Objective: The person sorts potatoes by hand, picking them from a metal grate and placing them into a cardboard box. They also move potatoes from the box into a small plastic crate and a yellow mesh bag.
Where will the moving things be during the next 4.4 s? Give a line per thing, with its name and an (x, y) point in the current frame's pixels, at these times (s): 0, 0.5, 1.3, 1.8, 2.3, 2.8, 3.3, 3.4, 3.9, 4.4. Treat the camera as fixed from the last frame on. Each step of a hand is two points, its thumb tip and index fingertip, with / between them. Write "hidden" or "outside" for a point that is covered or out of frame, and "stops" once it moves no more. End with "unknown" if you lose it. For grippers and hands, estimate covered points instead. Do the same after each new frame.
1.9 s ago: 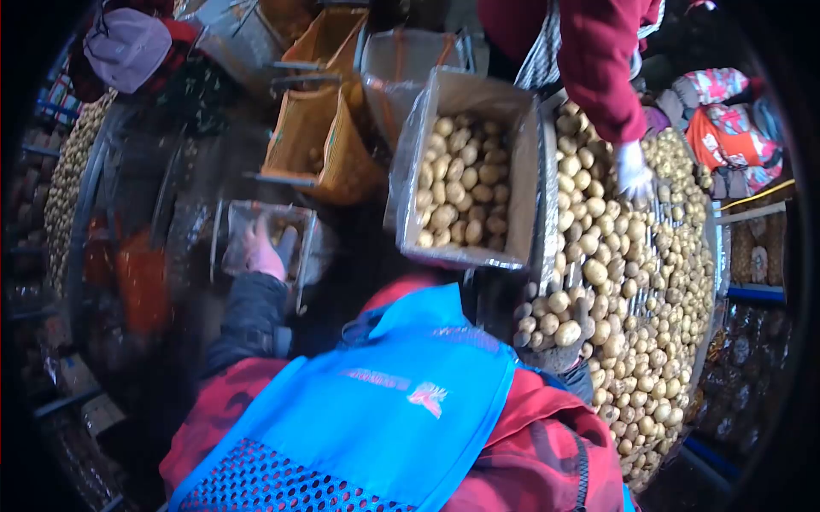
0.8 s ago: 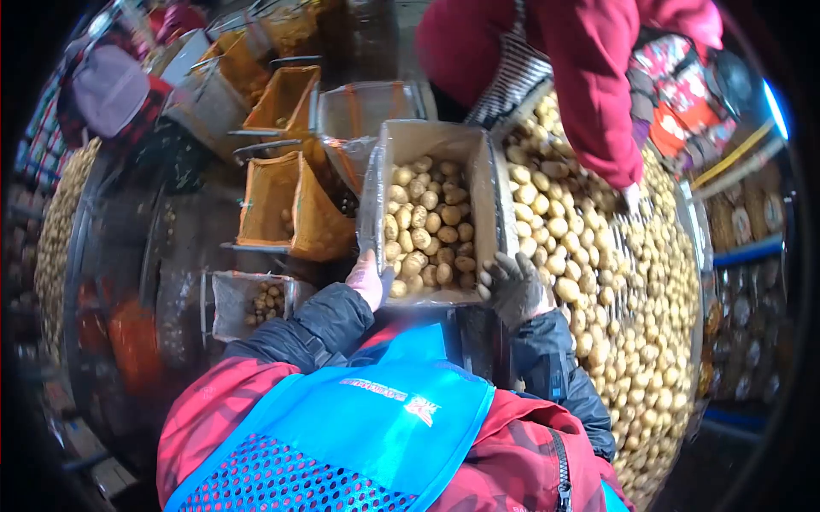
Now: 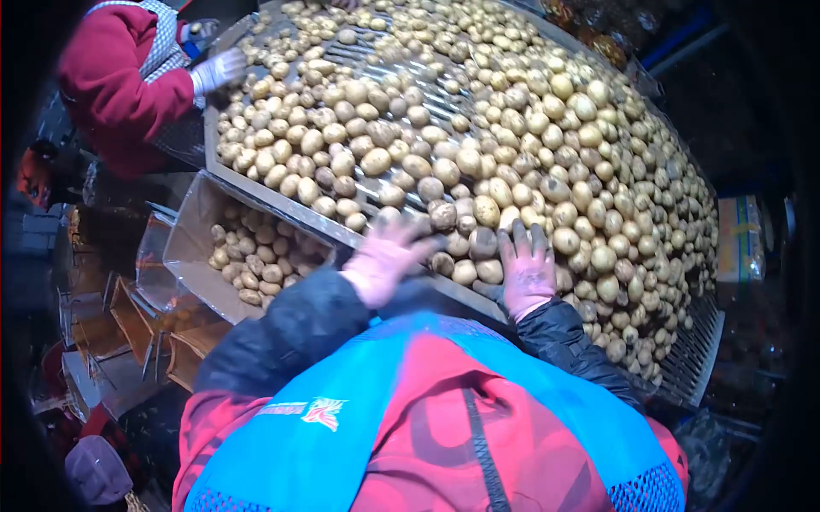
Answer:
left hand: (422, 280)/(434, 240) (397, 203)/(394, 170) (324, 80)/(319, 63) (334, 90)/(330, 83) (311, 66)/(313, 56) (322, 78)/(332, 50) (329, 79)/(336, 54) (330, 79)/(335, 54) (338, 87)/(341, 60) (344, 91)/(349, 70)
right hand: (493, 272)/(502, 232) (438, 146)/(414, 108) (448, 105)/(456, 72) (343, 76)/(347, 52) (369, 106)/(376, 89) (369, 104)/(375, 86) (337, 66)/(338, 47) (336, 64)/(337, 49) (387, 83)/(383, 72) (387, 94)/(383, 75)

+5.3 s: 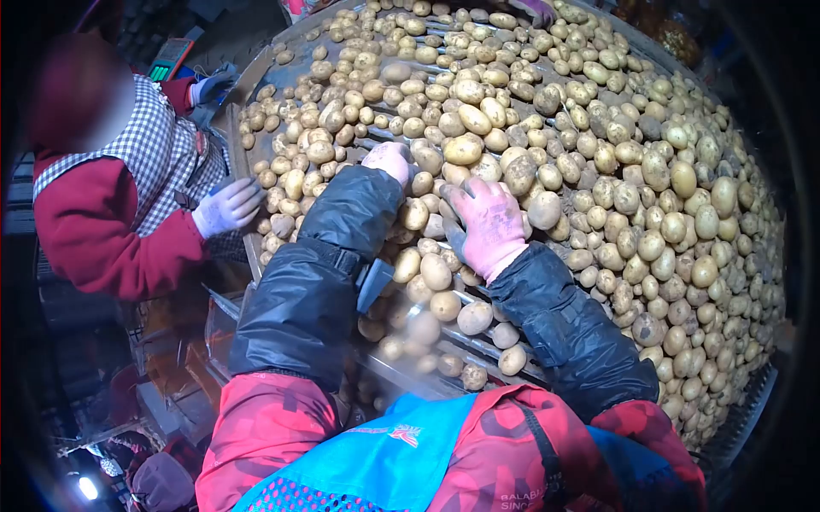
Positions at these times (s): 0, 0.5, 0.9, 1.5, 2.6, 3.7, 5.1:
handful of small potatoes: hidden (412, 182) (483, 201) (482, 211) (493, 209) (505, 217) (503, 220)
left hand: (412, 170)/(406, 163) (438, 159)/(434, 156) (444, 139)/(427, 105) (381, 114)/(380, 109) (430, 89)/(422, 86) (442, 110)/(431, 96) (460, 60)/(453, 59)
right hand: (451, 217)/(446, 190) (475, 163)/(459, 160) (506, 165)/(470, 155) (501, 172)/(465, 168) (530, 175)/(487, 166) (533, 178)/(497, 169) (532, 191)/(494, 181)

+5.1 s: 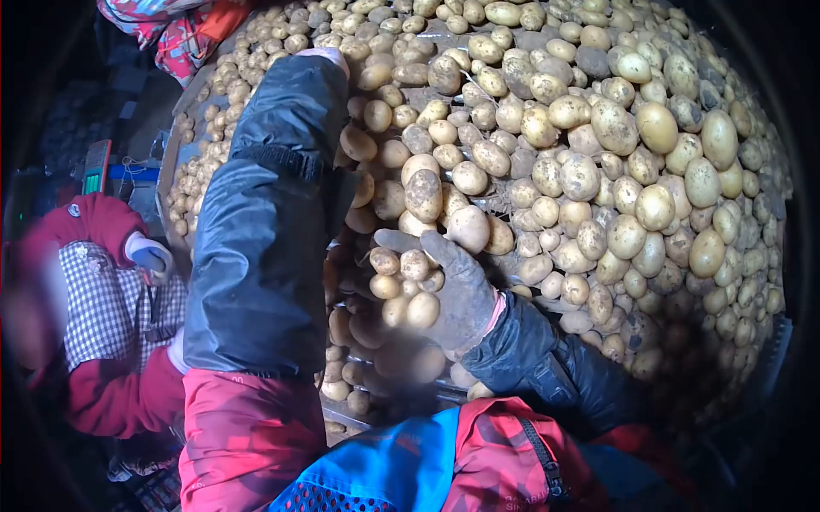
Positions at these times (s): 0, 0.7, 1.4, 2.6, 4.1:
handful of small potatoes: (406, 285) (420, 291) (341, 476) hidden hidden
left hand: (331, 69)/(327, 69) (316, 77)/(318, 74) (342, 478)/(322, 468) (300, 462)/(281, 452) (369, 413)/(362, 377)
right hand: (436, 233)/(383, 240) (447, 236)/(399, 247) (335, 476)/(313, 462) (363, 463)/(358, 449) (346, 286)/(339, 250)

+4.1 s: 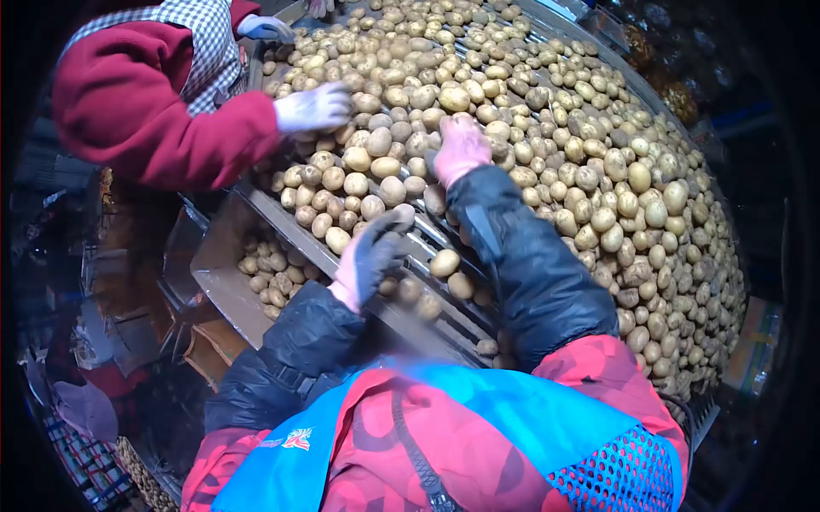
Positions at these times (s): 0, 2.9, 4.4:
left hand: (397, 235)/(396, 216) (248, 445)/(252, 433) (447, 236)/(470, 211)
right hand: (429, 149)/(441, 128) (346, 170)/(328, 159) (498, 255)/(513, 211)

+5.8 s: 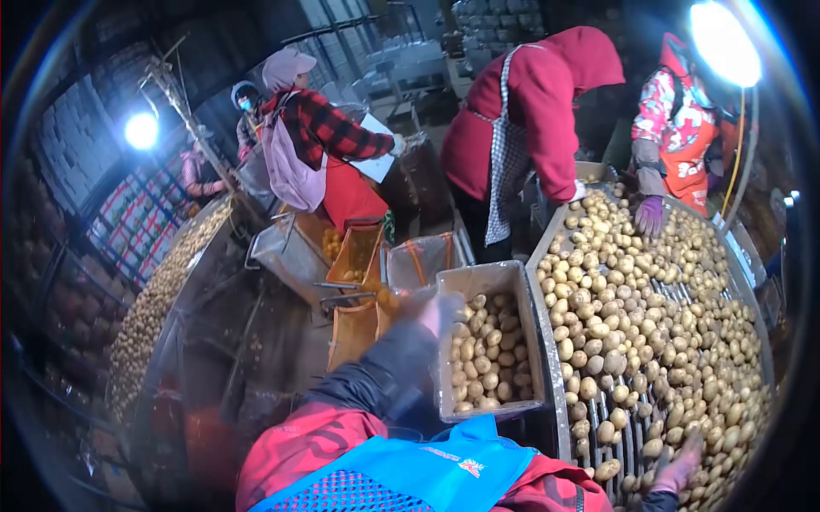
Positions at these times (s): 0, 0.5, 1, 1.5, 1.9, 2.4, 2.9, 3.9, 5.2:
large yellow potato: hidden hidden (609, 469) (609, 469) (609, 469) (609, 469) (609, 469) (588, 425) (391, 390)
pale yellow potato: hidden hidden hidden hidden hidden hidden hidden (740, 431) (381, 365)
left hand: (461, 312)/(464, 306) (574, 372)/(577, 345) (584, 370)/(582, 341) (581, 370)/(584, 342) (582, 368)/(584, 341) (580, 366)/(584, 342) (579, 365)/(584, 344) (619, 430)/(629, 425) (366, 363)/(384, 362)
right hand: (669, 454)/(697, 428) (696, 469)/(713, 453) (687, 415)/(722, 389) (687, 336)/(705, 311) (649, 412)/(659, 384) (721, 360)/(731, 351) (670, 407)/(673, 396) (728, 432)/(741, 430) (533, 395)/(516, 404)

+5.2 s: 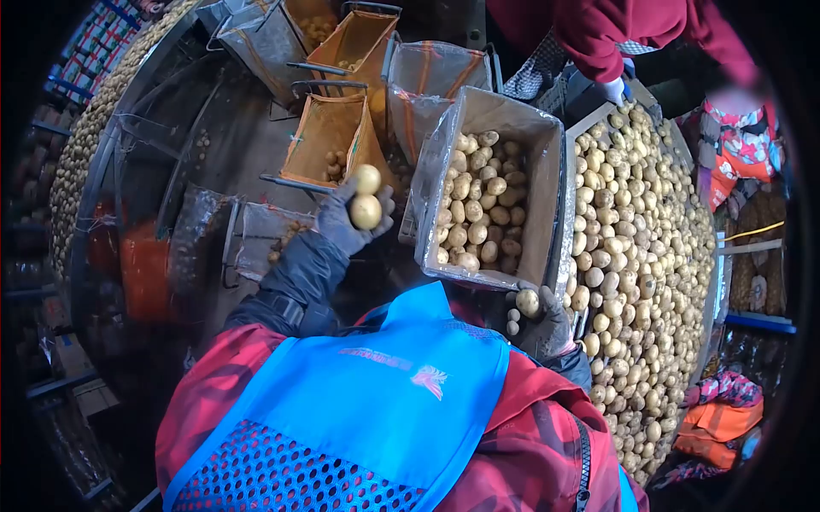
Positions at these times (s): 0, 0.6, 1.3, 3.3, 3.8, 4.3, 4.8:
large yellow potato: (365, 212) (434, 241) hidden hidden hidden hidden hidden
round pale potato: hidden hidden hidden (541, 278) (575, 232) hidden hidden
pair of yellow potatoes: hidden hidden hidden hidden hidden (645, 298) (553, 203)
left hand: (349, 172)/(370, 176) (445, 215)/(462, 221) (453, 192)/(459, 174) (559, 298)/(561, 272) (574, 241)/(581, 221) (623, 272)/(610, 289) (559, 193)/(558, 195)
right hand: (548, 287)/(523, 286) (524, 244)/(496, 227) (622, 332)/(634, 323) (550, 268)/(535, 268) (639, 275)/(640, 271) (640, 298)/(650, 296) (641, 254)/(644, 247)

